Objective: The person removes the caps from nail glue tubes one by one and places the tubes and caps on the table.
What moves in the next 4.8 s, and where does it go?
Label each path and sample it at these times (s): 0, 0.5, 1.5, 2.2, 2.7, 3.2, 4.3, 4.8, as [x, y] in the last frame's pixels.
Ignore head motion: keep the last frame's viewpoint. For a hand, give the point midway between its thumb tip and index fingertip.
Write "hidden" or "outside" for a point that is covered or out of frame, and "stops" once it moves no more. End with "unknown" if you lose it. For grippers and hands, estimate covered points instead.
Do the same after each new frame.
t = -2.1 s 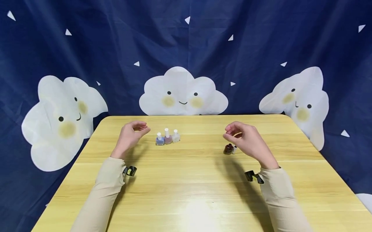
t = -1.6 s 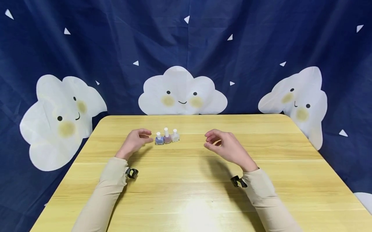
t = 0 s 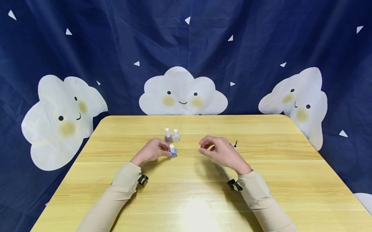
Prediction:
blue nail polish bottle: [173, 153] [189, 165] [197, 168] stops
white brush cap of the blue polish: [172, 147] [189, 158] [197, 162] stops
left hand: [170, 154] [187, 165] [194, 170] stops
right hand: [198, 149] [194, 155] [194, 165] stops

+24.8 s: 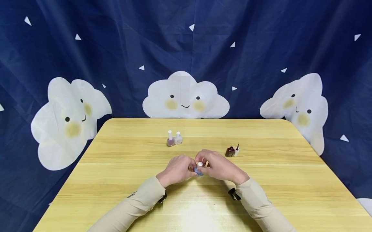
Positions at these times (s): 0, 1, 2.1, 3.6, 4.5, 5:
white brush cap of the blue polish: [200, 164] [203, 164] [207, 166] stops
right hand: [196, 168] [200, 167] [208, 168] stops

